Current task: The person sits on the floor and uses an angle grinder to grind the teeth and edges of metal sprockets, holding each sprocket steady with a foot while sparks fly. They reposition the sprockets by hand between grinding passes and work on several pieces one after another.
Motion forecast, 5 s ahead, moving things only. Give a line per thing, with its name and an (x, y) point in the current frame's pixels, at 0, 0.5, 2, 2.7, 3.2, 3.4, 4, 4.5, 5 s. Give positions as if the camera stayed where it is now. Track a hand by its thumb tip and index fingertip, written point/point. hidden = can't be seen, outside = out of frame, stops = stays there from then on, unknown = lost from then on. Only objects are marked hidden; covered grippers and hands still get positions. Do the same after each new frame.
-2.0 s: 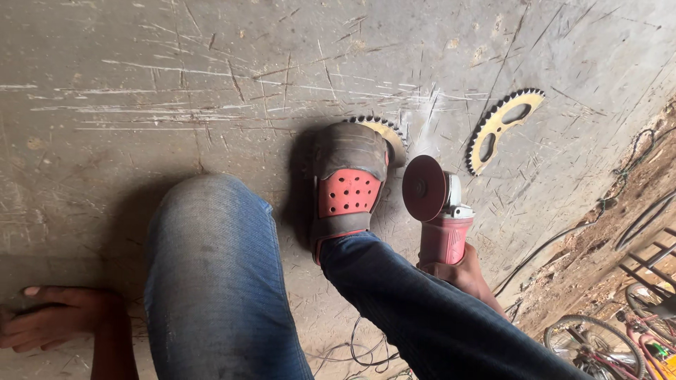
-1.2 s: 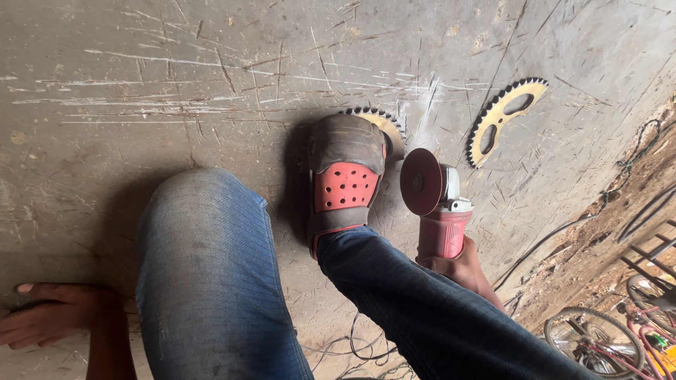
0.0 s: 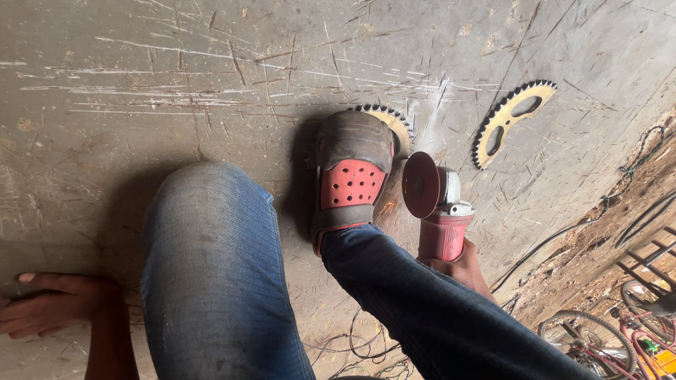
right hand: (426, 267)/(427, 257) (422, 267)/(424, 256) (416, 267)/(418, 252) (416, 267)/(419, 251) (419, 282)/(423, 263) (419, 286)/(425, 266) (421, 278)/(426, 263) (422, 265)/(425, 261) (419, 262)/(424, 261)

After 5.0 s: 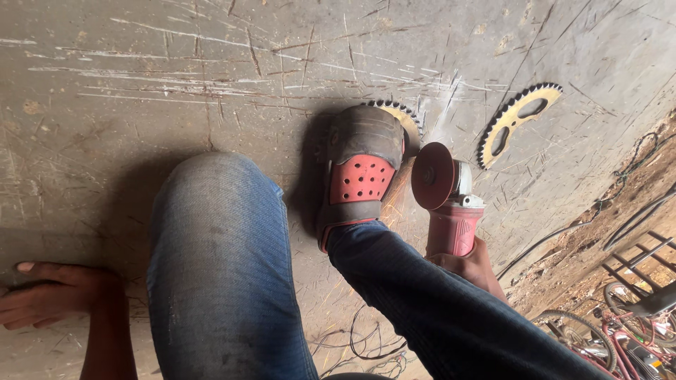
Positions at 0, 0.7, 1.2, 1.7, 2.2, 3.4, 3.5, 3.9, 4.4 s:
red angle grinder: (454, 213) (451, 214) (450, 214) (468, 221) (468, 229) (454, 215) stops
left hand: (14, 269)/outside (13, 270)/outside (17, 265)/outside (14, 271)/outside (1, 262)/outside (15, 269)/outside stops
right hand: (433, 259)/(437, 258) (431, 258)/(436, 249) (429, 260)/(434, 248) (446, 265)/(443, 255) (446, 267)/(442, 250) (432, 256)/(439, 235) (431, 256)/(439, 234) (428, 257)/(433, 240) (430, 254)/(437, 239)

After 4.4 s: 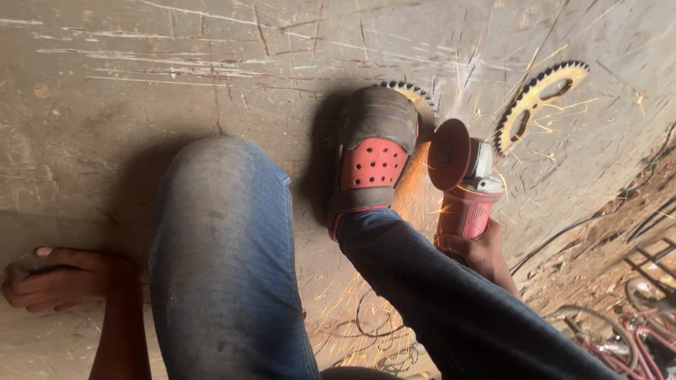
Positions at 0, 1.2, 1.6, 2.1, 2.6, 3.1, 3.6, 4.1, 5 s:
red angle grinder: (468, 197) (465, 198) (465, 195) (495, 209) (495, 228) (511, 256) (528, 257) (523, 253) (520, 246)
brass-colored half sprocket: (412, 97) (412, 97) (412, 97) (412, 97) (412, 97) (412, 97) (399, 127) (399, 121) (380, 105)
left hand: (32, 253)/outside (28, 255)/outside (31, 255)/(4, 267) (29, 257)/outside (12, 248)/outside (242, 101)/(240, 80) (406, 116)/(438, 95) (406, 118)/(441, 86) (382, 139)/(415, 100)
right hand: (446, 242)/(453, 227) (448, 235)/(453, 222) (447, 232)/(452, 221) (469, 243)/(464, 234) (467, 258)/(463, 247) (486, 270)/(483, 261) (503, 267)/(500, 258) (501, 265)/(497, 255) (497, 259)/(495, 246)

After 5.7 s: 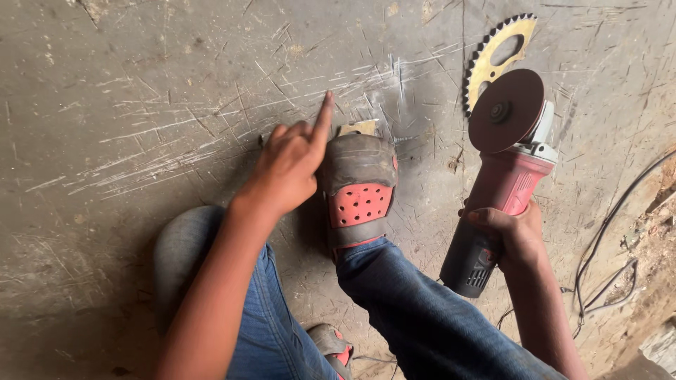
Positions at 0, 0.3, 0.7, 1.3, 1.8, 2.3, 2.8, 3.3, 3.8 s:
red angle grinder: (504, 186) (478, 179) (436, 175) (418, 179) (413, 177) (408, 177) (405, 176) stops
left hand: (304, 159)/(326, 107) (40, 202)/(5, 208) (32, 322)/(10, 351) (35, 333)/(21, 362) (33, 335)/(23, 363) (33, 334)/(23, 364) stops
right hand: (478, 218)/(477, 199) (462, 217)/(458, 193) (423, 217)/(423, 197) (399, 221)/(403, 199) (397, 217)/(398, 199) (393, 218)/(395, 200) (389, 217)/(393, 198) (388, 219)/(393, 200) (386, 221)/(389, 206)

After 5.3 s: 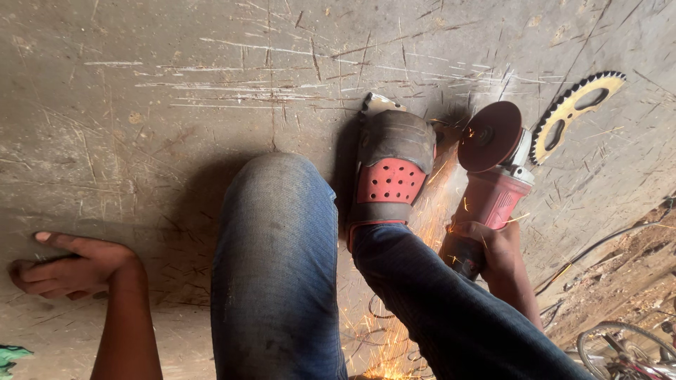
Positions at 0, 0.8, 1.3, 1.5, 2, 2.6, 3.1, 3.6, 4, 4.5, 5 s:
red angle grinder: (491, 195) (489, 198) (488, 199) (484, 202) (564, 206) (554, 241) (571, 256) (584, 228) (586, 250) (567, 251) (569, 248)
brass-colored half sprocket: (386, 106) (386, 106) (386, 106) (386, 106) (386, 106) (386, 106) (386, 106) (493, 27) (554, 2) stops
brass-colored half sprocket: (566, 110) (566, 110) (566, 110) (566, 110) (566, 110) (566, 110) (566, 110) (566, 110) (561, 115) (501, 127) (503, 129)
left hand: (39, 236)/(10, 264) (38, 239)/(8, 266) (39, 240)/(8, 267) (39, 240)/(11, 266) (37, 239)/(13, 274) (122, 182)/(76, 186) (392, 182)/(420, 157) (460, 63)/(463, 59) (556, 112)/(559, 109) (506, 153)/(498, 150) (500, 131)/(504, 127)
right hand: (462, 229)/(463, 215) (455, 232)/(460, 222) (456, 235)/(460, 223) (453, 236)/(457, 226) (530, 230)/(527, 212) (529, 257)/(527, 243) (542, 268)/(543, 254) (562, 241)/(556, 232) (562, 259)/(558, 249) (544, 261)/(541, 248) (541, 260)/(542, 245)

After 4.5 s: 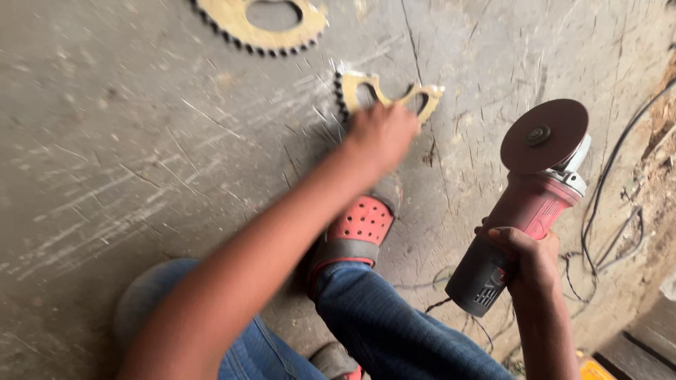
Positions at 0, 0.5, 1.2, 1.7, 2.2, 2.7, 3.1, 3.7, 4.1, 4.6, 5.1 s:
red angle grinder: (526, 209) (518, 209) (514, 215) (491, 166) (496, 131) stops
brass-colored half sprocket: (392, 108) (397, 108) (395, 136) (387, 140) stops
left hand: (407, 133)/(400, 133) (388, 115)/(393, 107) (403, 151)/(380, 149) (44, 316)/(30, 333) (85, 377)/outside outside outside outside outside outside outside
right hand: (500, 235)/(499, 216) (490, 240)/(492, 216) (487, 244)/(486, 224) (483, 203)/(472, 181) (495, 172)/(488, 148) (490, 168)/(485, 138) (490, 166)/(484, 137) (489, 165)/(483, 136) (491, 166)/(482, 139) (492, 164)/(482, 142) (490, 170)/(487, 150)

